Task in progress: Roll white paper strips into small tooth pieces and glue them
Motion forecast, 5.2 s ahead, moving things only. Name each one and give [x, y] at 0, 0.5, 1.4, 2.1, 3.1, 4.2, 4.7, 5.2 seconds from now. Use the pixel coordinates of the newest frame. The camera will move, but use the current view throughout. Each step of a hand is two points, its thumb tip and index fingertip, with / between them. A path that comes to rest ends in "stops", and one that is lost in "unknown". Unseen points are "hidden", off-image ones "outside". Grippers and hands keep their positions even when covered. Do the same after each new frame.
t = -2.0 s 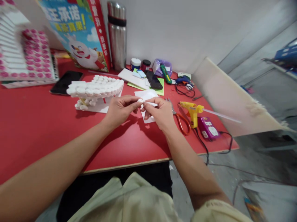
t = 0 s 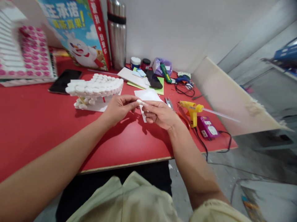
right hand: [142, 105]/[140, 105] [141, 102]/[144, 109] [144, 105]/[141, 110] [144, 105]/[143, 109] [142, 104]/[144, 105] [143, 103]/[144, 107] [155, 98]/[155, 106] [190, 127]/[191, 132]

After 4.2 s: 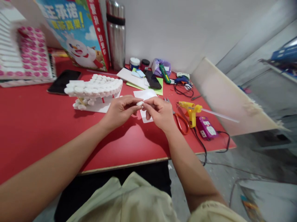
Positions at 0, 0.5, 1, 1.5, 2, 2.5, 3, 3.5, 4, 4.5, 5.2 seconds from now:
small white rolled paper tooth piece: [140, 104] [141, 105] [141, 105] [141, 107] [142, 108] [143, 109] [142, 109] [141, 107] [142, 109] stops
yellow hot glue gun: [192, 109] [192, 109] [192, 109] [192, 109] [201, 106] [171, 119] [167, 119] [169, 118] [186, 110] [194, 108] [178, 120]
left hand: [144, 107]/[146, 104] [144, 106]/[141, 107] [143, 105]/[140, 105] [144, 107]/[140, 109] [146, 109]/[143, 109] [148, 113]/[143, 110] [149, 115]/[143, 110] [146, 110]/[142, 109] [148, 115]/[144, 110] [147, 115]/[145, 110] [148, 113]/[147, 110]
right hand: [142, 104]/[143, 108] [154, 99]/[154, 107] [189, 128]/[190, 132] [184, 113]/[187, 117] [189, 111]/[186, 114] [163, 126]/[162, 131] [161, 126]/[162, 133] [163, 125]/[162, 131] [177, 113]/[174, 117] [185, 111]/[183, 115] [169, 127]/[169, 136]

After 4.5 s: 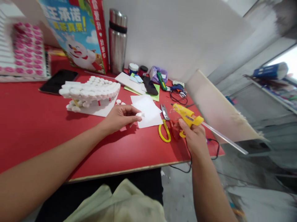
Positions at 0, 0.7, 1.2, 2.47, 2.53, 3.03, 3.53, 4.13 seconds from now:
yellow hot glue gun: [187, 117] [173, 129] [165, 126] [166, 127] [166, 127] [167, 128] [187, 112] [183, 114]
left hand: [143, 121]/[141, 116] [144, 119]/[143, 116] [144, 118]/[143, 115] [144, 118]/[142, 116] [144, 118]/[142, 115] [142, 116]/[141, 115] stops
right hand: [179, 119]/[178, 122] [164, 134]/[164, 142] [158, 131]/[159, 140] [157, 132]/[157, 139] [157, 132]/[158, 141] [159, 133]/[158, 140] [179, 114]/[180, 119] [182, 122]/[188, 119]

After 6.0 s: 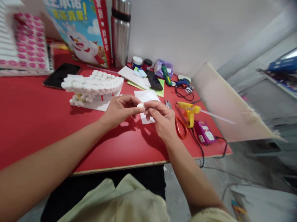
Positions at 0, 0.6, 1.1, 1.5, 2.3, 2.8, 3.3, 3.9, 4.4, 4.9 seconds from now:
left hand: [147, 111]/[141, 107] [149, 112]/[141, 109] [149, 112]/[144, 111] [144, 106]/[139, 106] [143, 104]/[138, 105] [143, 105]/[138, 106] [146, 107]/[141, 105] [146, 108]/[142, 105] [146, 108]/[143, 108] [147, 110]/[145, 110]
right hand: [149, 108]/[144, 105] [150, 110]/[144, 108] [150, 110]/[143, 111] [151, 111]/[143, 102] [143, 114]/[136, 99] [144, 114]/[137, 101] [149, 111]/[142, 104] [148, 110]/[144, 106] [146, 108]/[146, 107] [148, 108]/[147, 109]

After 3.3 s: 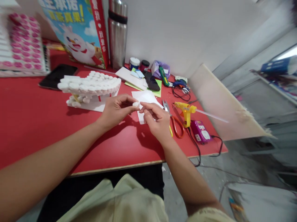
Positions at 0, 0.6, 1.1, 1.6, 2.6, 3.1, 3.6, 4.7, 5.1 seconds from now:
small white rolled paper tooth piece: [137, 105] [137, 106] [140, 108] [141, 111] [138, 108] [138, 108] [138, 108] [138, 107] [138, 105]
yellow hot glue gun: [187, 110] [187, 110] [187, 110] [187, 110] [195, 106] [176, 117] [167, 117] [168, 116] [188, 109]
left hand: [143, 107]/[139, 105] [143, 108]/[140, 105] [143, 108]/[141, 108] [144, 110]/[142, 110] [142, 108]/[141, 107] [141, 107]/[141, 107] [140, 107]/[140, 108] [141, 106]/[138, 108] [139, 104]/[139, 105]
right hand: [146, 111]/[139, 105] [145, 110]/[141, 106] [143, 108]/[143, 107] [145, 108]/[145, 110] [188, 109]/[187, 113] [167, 121]/[164, 128] [159, 121]/[160, 131] [158, 120]/[161, 133] [177, 111]/[176, 120]

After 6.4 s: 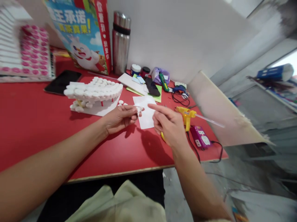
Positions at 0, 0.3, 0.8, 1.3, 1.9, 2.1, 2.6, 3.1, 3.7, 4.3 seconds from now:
left hand: [141, 110]/[138, 112] [139, 108]/[138, 108] [138, 107]/[136, 107] [138, 106]/[135, 108] [140, 108]/[136, 109] [140, 108]/[136, 109] [141, 109]/[137, 110] [142, 111]/[137, 110] [146, 117]/[139, 113] [143, 113]/[138, 110]
right hand: [156, 113]/[149, 106] [143, 111]/[137, 104] [140, 113]/[135, 101] [140, 115]/[133, 103] [143, 114]/[137, 105] [144, 113]/[140, 105] [144, 114]/[139, 109] [144, 113]/[140, 111] [144, 113]/[142, 113] [148, 113]/[144, 111]

